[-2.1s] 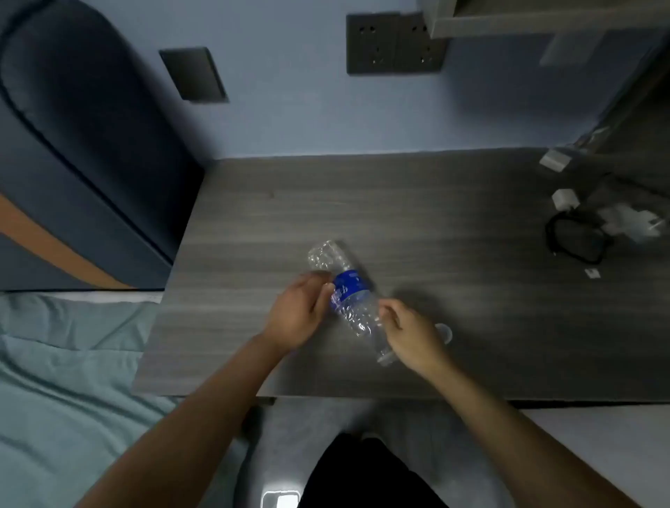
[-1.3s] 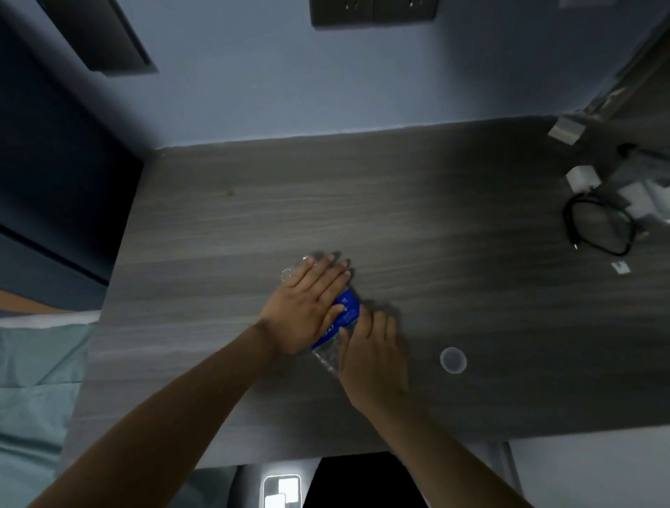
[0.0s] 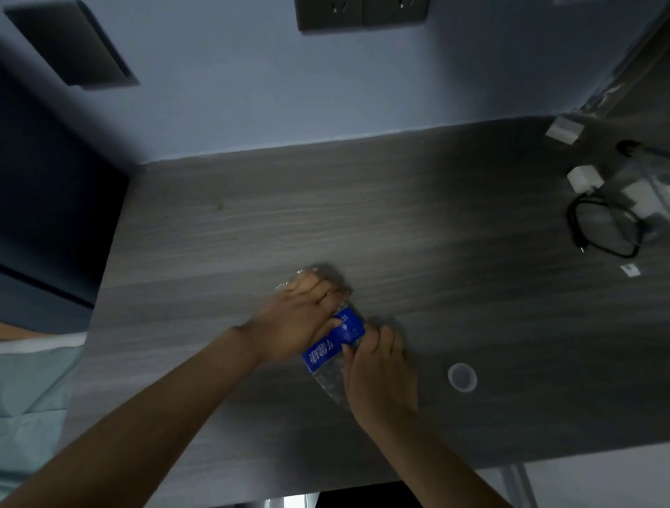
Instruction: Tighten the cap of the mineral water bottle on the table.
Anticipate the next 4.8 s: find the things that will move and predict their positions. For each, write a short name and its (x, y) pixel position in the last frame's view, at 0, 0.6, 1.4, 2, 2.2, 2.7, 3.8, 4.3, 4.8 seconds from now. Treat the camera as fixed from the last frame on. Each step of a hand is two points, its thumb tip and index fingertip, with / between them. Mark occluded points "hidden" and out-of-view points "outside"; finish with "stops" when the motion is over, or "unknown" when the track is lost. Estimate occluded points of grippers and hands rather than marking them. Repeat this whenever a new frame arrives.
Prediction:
clear plastic water bottle with blue label: (337, 347) (324, 365) (313, 372) (315, 385) (314, 393) (315, 393) (310, 406) (314, 406) (320, 404)
small white bottle cap: (463, 377) (463, 377) (463, 379) (428, 392) (425, 400) (433, 402) (428, 413) (430, 396) (439, 407)
left hand: (341, 318)/(348, 287) (341, 353)/(338, 336) (315, 353)/(314, 350) (315, 365)/(311, 364) (317, 369)/(310, 366) (315, 371)/(311, 370) (309, 380)/(305, 385) (311, 382)/(308, 383) (319, 379)/(315, 378)
right hand: (341, 348)/(360, 337) (338, 355)/(353, 336) (444, 399)/(451, 360) (421, 408)/(414, 370) (421, 411)/(408, 371) (425, 423)/(418, 376) (417, 418)/(415, 384) (429, 401)/(415, 367) (430, 385)/(429, 401)

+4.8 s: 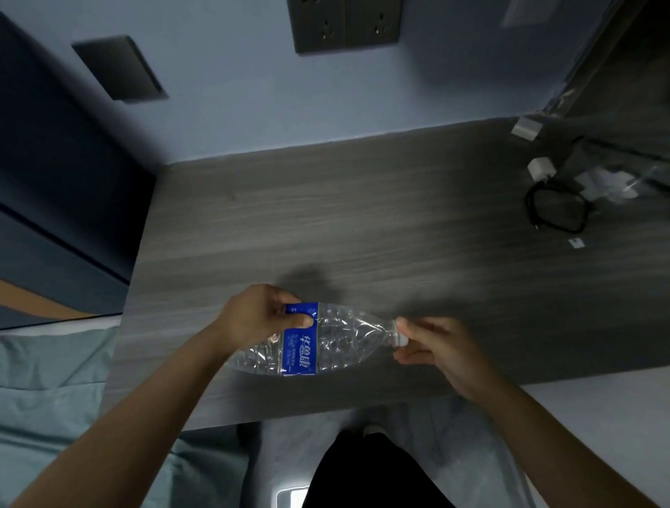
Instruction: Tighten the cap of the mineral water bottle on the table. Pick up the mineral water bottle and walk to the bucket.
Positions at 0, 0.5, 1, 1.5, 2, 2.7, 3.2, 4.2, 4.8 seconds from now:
clear plastic water bottle with blue label: (311, 338) (309, 338) (310, 333) (309, 337) (310, 331) (309, 334) (317, 367) (299, 490) outside
small white bottle cap: (400, 333) (395, 335) (396, 323) (396, 330) (396, 325) (393, 328) (407, 340) (365, 499) outside
left hand: (311, 320)/(308, 319) (309, 316)/(303, 322) (309, 312)/(307, 313) (308, 316)/(307, 317) (308, 313)/(307, 312) (309, 315)/(304, 314) (309, 348)/(300, 349) (301, 478)/(292, 467) outside
right hand: (396, 322)/(393, 332) (393, 348)/(390, 323) (398, 329)/(394, 297) (394, 324)/(385, 323) (393, 315)/(391, 328) (389, 319)/(383, 322) (467, 362)/(450, 357) outside outside

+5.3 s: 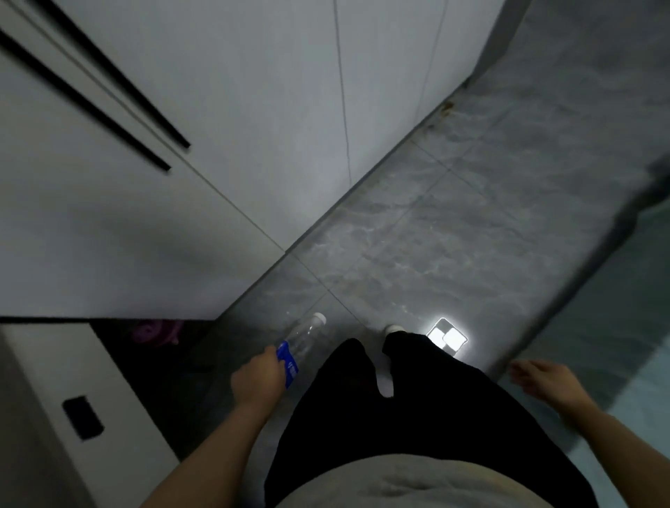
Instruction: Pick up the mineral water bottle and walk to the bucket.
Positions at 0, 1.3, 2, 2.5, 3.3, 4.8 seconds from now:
clear plastic water bottle with blue label: (288, 359) (478, 129) (598, 41) outside outside outside
small white bottle cap: (318, 319) (519, 120) (631, 37) outside outside outside
left hand: (276, 356)/(273, 362) (479, 119)/(467, 123) (600, 30)/(587, 41) outside outside outside
right hand: (520, 364)/(511, 373) (657, 282)/(635, 286) outside outside outside outside

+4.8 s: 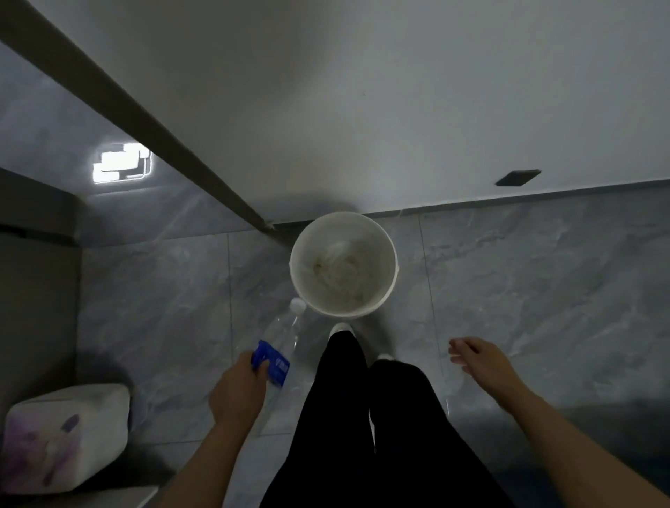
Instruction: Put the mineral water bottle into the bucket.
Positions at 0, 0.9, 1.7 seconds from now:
clear plastic water bottle with blue label: (272, 359) (336, 276) (342, 272)
small white bottle cap: (297, 306) (355, 254) hidden
left hand: (262, 360)/(257, 369) (330, 268)/(327, 274) (335, 265)/(333, 266)
right hand: (458, 344)/(449, 346) (387, 241)/(384, 240) (393, 243)/(385, 237)

